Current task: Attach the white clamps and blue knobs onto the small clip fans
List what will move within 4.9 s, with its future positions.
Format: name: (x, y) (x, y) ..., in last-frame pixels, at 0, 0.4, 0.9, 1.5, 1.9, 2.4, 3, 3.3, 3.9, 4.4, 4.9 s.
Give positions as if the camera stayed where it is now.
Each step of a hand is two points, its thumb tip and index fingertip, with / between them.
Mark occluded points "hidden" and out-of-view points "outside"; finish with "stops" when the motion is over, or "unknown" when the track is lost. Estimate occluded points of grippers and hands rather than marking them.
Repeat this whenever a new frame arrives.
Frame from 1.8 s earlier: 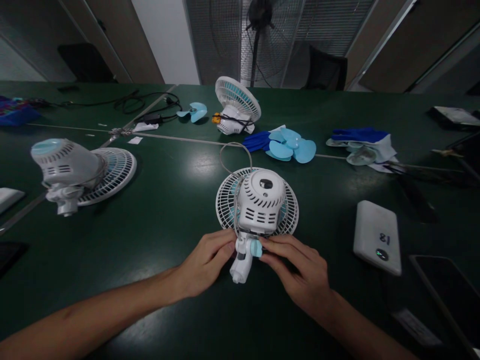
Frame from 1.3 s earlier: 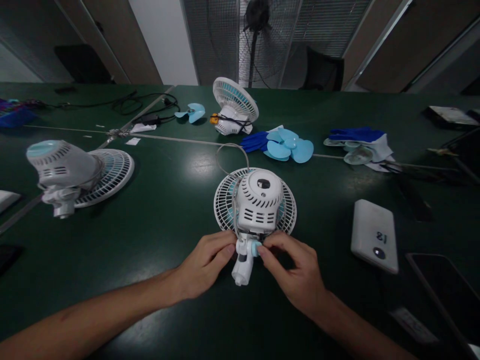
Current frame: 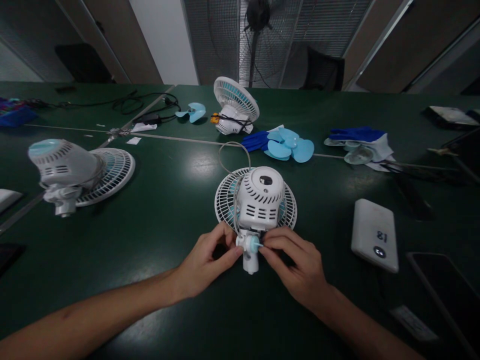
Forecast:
left hand: (240, 250)/(230, 251) (240, 256)/(253, 237) (239, 256)/(250, 238) (241, 257)/(253, 242) (240, 257)/(252, 240) (240, 257)/(251, 240) (242, 257)/(253, 241) (240, 256)/(251, 240) (241, 256)/(252, 241) (239, 255)/(250, 238) (240, 255)/(249, 237)
right hand: (264, 250)/(262, 251) (271, 262)/(254, 253) (269, 257)/(252, 245) (261, 256)/(260, 247) (269, 262)/(257, 253) (266, 251)/(257, 241) (270, 254)/(257, 246) (268, 260)/(257, 257) (269, 254)/(260, 252) (269, 262)/(253, 254) (268, 258)/(251, 246)

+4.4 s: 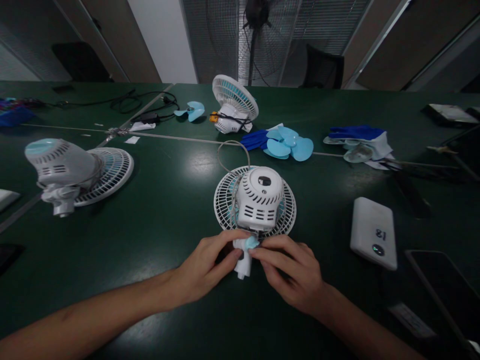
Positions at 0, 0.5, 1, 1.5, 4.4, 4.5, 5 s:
left hand: (238, 254)/(249, 237) (239, 254)/(248, 236) (239, 256)/(249, 237) (240, 255)/(251, 238) (238, 244)/(238, 219) (245, 256)/(244, 228) (241, 255)/(248, 230)
right hand: (268, 260)/(252, 253) (267, 257)/(250, 245) (264, 250)/(256, 241) (263, 255)/(256, 245) (268, 247)/(254, 243) (267, 249)/(254, 243) (267, 245)/(254, 241)

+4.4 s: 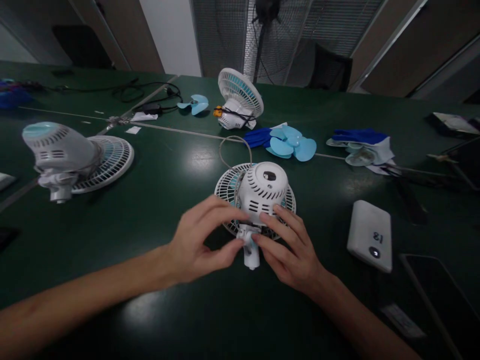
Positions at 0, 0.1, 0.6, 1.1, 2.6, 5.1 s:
white clip fan with dark hole in motor cap: (259, 196) (259, 195) (256, 195) (257, 196) (256, 195) (196, 127)
white clamp bracket: (251, 253) (250, 251) (247, 250) (248, 253) (246, 253) (189, 151)
light blue knob: (253, 241) (253, 242) (250, 241) (254, 242) (253, 243) (187, 140)
left hand: (240, 237)/(240, 213) (244, 250)/(245, 223) (240, 249)/(248, 225) (241, 251)/(253, 234) (241, 249)/(252, 234) (82, 170)/(55, 163)
right hand: (267, 243)/(254, 238) (266, 245)/(254, 238) (267, 241)/(254, 236) (266, 244)/(260, 239) (267, 243)/(259, 238) (276, 230)/(269, 231)

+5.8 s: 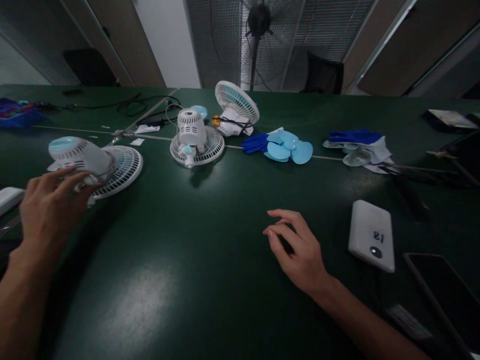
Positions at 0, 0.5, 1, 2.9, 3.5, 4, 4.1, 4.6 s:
white clip fan with blue motor cap: (95, 167) (97, 167) (183, 210) (260, 187) stops
white clamp bracket: (91, 203) (98, 206) (162, 266) (236, 234) (229, 233) (220, 216) (217, 211) (212, 202)
white knob screw: hidden (157, 219) (237, 226) hidden hidden hidden hidden (260, 225)
left hand: (101, 190)/(93, 178) (107, 188)/(71, 174) (178, 249)/(150, 231) (239, 277)/(237, 257) (224, 247)/(232, 237) (216, 231)/(228, 221) (214, 228)/(225, 217) (209, 219)/(220, 215)
right hand: (273, 233)/(267, 234) (274, 233)/(267, 234) (253, 260)/(243, 241) (262, 262)/(253, 255) (254, 264)/(257, 266) (253, 259)/(260, 266) (253, 260)/(260, 267) (269, 245)/(257, 237)

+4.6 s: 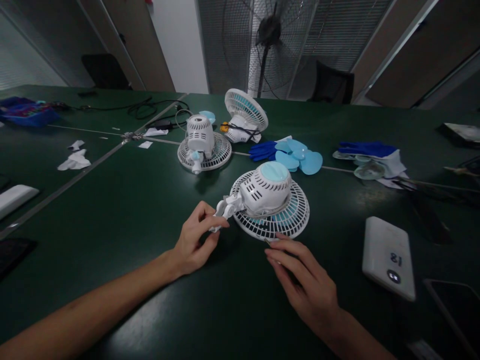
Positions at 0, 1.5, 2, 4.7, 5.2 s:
white clamp bracket: (221, 214) (243, 233) (252, 238) (251, 242) (260, 246)
white knob screw: (270, 241) (280, 250) (278, 241) (266, 234) (273, 241)
left hand: (216, 230)/(228, 227) (230, 252)/(251, 247) (242, 258)/(262, 254) (290, 358)/(298, 346) (268, 251)/(274, 233)
right hand: (279, 263)/(267, 254) (280, 256)/(275, 243) (278, 251)/(280, 240) (276, 246)/(269, 234) (281, 242)/(275, 240)

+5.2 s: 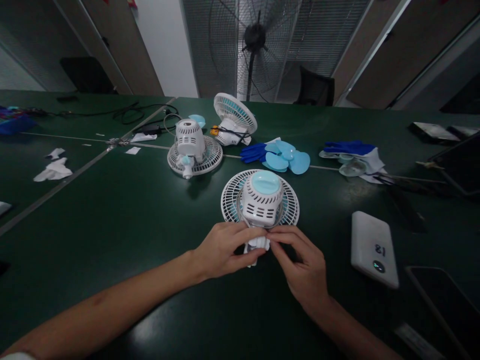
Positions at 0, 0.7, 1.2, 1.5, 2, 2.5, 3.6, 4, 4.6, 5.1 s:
right hand: (274, 243)/(267, 241) (272, 247)/(270, 252) (272, 253)/(268, 240) (271, 246)/(270, 253) (275, 249)/(269, 240) (270, 251)/(268, 244) (272, 249)/(268, 241) (266, 240)/(265, 257) (269, 246)/(267, 248) (269, 252)/(266, 244)

